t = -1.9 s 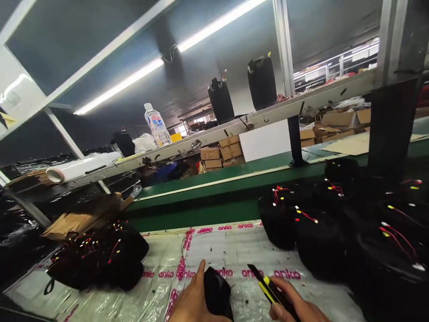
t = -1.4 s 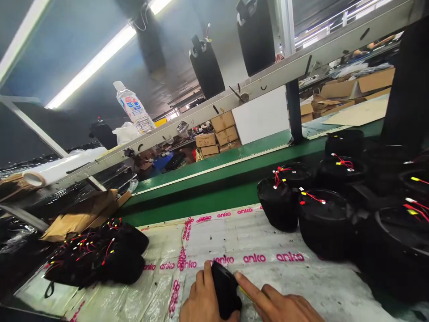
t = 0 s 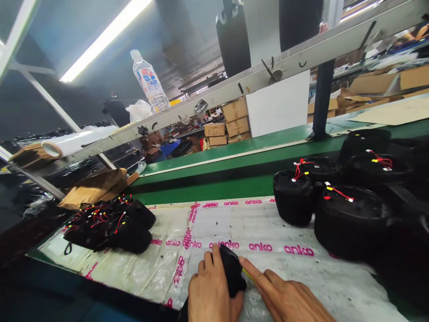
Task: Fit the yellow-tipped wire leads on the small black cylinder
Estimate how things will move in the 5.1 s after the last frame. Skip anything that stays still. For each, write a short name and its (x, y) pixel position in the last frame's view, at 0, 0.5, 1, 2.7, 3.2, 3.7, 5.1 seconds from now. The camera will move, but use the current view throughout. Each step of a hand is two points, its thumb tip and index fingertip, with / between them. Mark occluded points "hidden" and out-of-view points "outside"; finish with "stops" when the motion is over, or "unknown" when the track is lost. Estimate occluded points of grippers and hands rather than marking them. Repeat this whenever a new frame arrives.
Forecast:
small black fabric-covered cylinder: (230, 276) (229, 271) (231, 271) (228, 269) (223, 263) (224, 265) (228, 265)
yellow and black utility knife: (249, 276) (249, 268) (252, 265) (247, 266) (244, 252) (240, 257) (241, 260)
left hand: (229, 291)/(215, 246) (232, 287)/(217, 247) (232, 281)/(217, 248) (230, 275)/(220, 235) (225, 271)/(215, 235) (228, 273)/(216, 236) (232, 271)/(218, 236)
right hand: (276, 294)/(243, 258) (268, 285)/(245, 255) (257, 278)/(254, 264) (246, 278)/(255, 291) (242, 256)/(244, 265) (244, 264)/(242, 264) (245, 265)/(243, 254)

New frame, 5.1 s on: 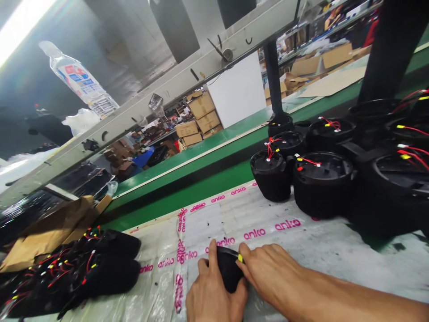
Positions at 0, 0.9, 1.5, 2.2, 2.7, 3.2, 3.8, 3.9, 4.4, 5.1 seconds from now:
yellow and black utility knife: (240, 259) (236, 255) (236, 257) (237, 252) (239, 240) (238, 257) (235, 255) (233, 255) (238, 257) (245, 225)
left hand: (234, 275)/(211, 241) (235, 273)/(209, 242) (239, 271)/(211, 245) (236, 275)/(211, 242) (230, 277)/(207, 243) (229, 277)/(205, 244) (230, 278)/(207, 242) (230, 277)/(206, 242) (231, 279)/(203, 245) (233, 278)/(206, 249)
right hand: (245, 262)/(241, 251) (249, 265)/(241, 256) (251, 264)/(238, 253) (238, 257)/(240, 253) (237, 248)/(240, 253) (239, 261)/(242, 262) (236, 261)/(241, 261) (235, 262)/(240, 261) (242, 262)/(244, 259) (241, 234)/(244, 243)

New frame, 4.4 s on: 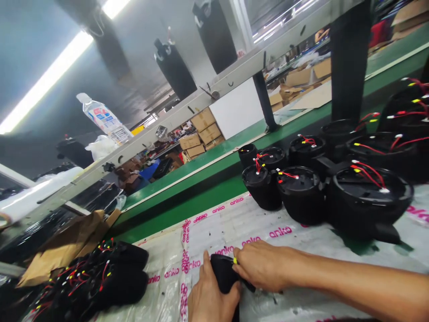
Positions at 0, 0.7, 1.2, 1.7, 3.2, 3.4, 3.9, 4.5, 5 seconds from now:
small black fabric-covered cylinder: (225, 277) (226, 276) (238, 288) (243, 288) (248, 282) (248, 282) (244, 281) (249, 283) (251, 282)
yellow and black utility knife: (235, 261) (239, 232) (261, 259) (259, 273) hidden (255, 267) (253, 240) (256, 269) (255, 267)
left hand: (230, 282)/(205, 251) (232, 281)/(208, 255) (243, 302)/(215, 271) (248, 304)/(219, 271) (253, 298)/(225, 258) (252, 297)/(225, 258) (247, 297)/(222, 259) (255, 302)/(227, 260) (256, 302)/(228, 259)
right hand: (238, 265)/(241, 263) (235, 239)/(239, 248) (257, 260)/(266, 274) (263, 280)/(264, 278) unknown

